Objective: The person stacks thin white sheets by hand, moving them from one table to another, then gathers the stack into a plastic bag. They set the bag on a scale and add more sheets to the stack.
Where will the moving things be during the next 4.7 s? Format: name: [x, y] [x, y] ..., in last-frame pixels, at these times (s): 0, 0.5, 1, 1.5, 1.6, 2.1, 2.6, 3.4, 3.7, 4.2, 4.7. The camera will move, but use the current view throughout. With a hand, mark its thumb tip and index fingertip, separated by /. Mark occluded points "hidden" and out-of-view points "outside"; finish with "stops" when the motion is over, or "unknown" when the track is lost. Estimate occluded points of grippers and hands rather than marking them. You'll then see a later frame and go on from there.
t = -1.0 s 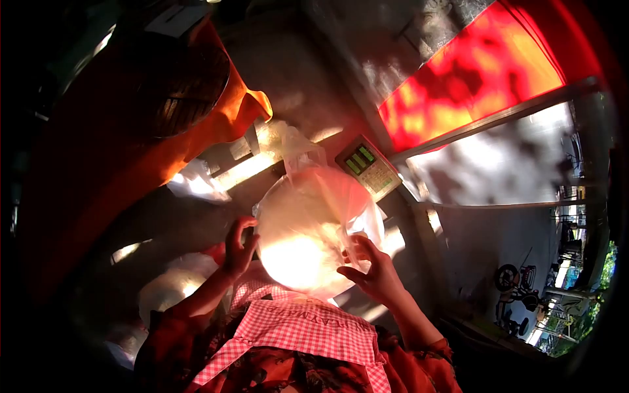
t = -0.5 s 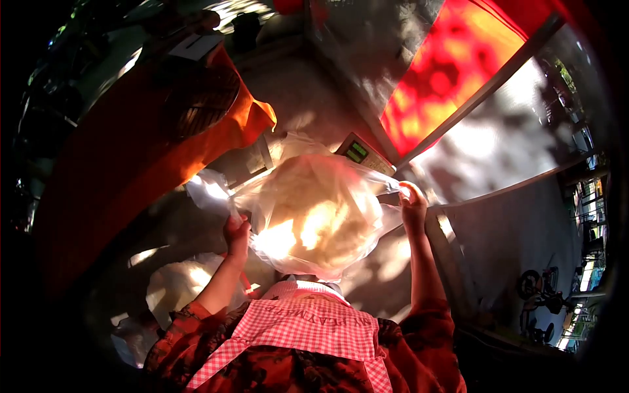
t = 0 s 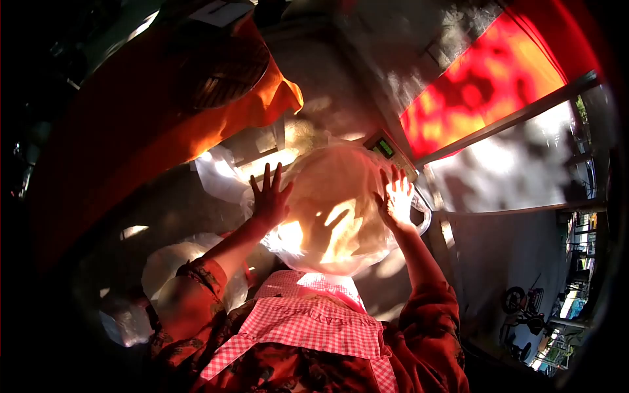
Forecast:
translucent plastic bag of white sheets: [332, 206] [331, 219] [335, 212] [332, 219] [331, 217] [331, 212] stops
bunch of thin round white sheets: hidden [335, 210] [335, 210] [335, 210] [335, 210] [339, 208] [339, 202] [334, 214] [340, 211] [335, 213] [310, 189]
left hand: [287, 206]/[293, 183] [293, 169]/[295, 169] [280, 232]/[291, 216] [279, 257]/[291, 245] [276, 259]/[286, 249] [266, 258]/[268, 255] [301, 209]/[311, 210] [279, 234]/[291, 234] [298, 220]/[300, 223] [283, 232]/[294, 229] [227, 225]/[232, 198]
right hand: [374, 195]/[381, 172] [373, 176]/[376, 178] [396, 230]/[383, 218] [391, 260]/[389, 257] [411, 251]/[412, 247] [319, 255]/[316, 237] [320, 262]/[322, 243] [386, 246]/[369, 244] [396, 249]/[374, 242] [393, 226]/[385, 221] [394, 193]/[398, 168]

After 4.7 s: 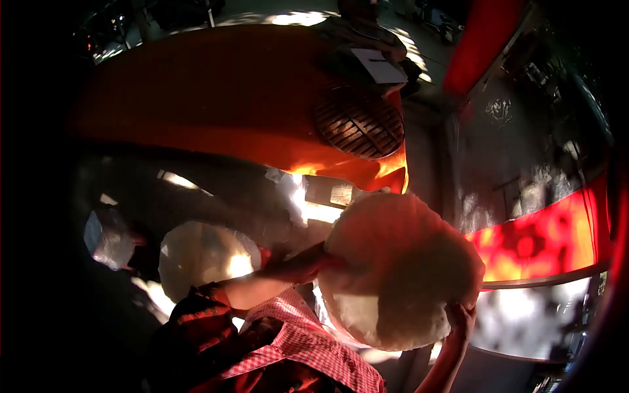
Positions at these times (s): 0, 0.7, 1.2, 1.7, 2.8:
bunch of thin round white sheets: [401, 270] [260, 110] [265, 106] [263, 110] [263, 110]
left hand: [349, 267]/[356, 246] [208, 130]/[212, 125] [212, 128]/[216, 120] [309, 261]/[310, 259] [343, 288]/[347, 288]
right hand: [454, 301]/[463, 285] [290, 106]/[305, 100] [292, 109]/[314, 103] [338, 303]/[355, 289] [339, 304]/[355, 297]

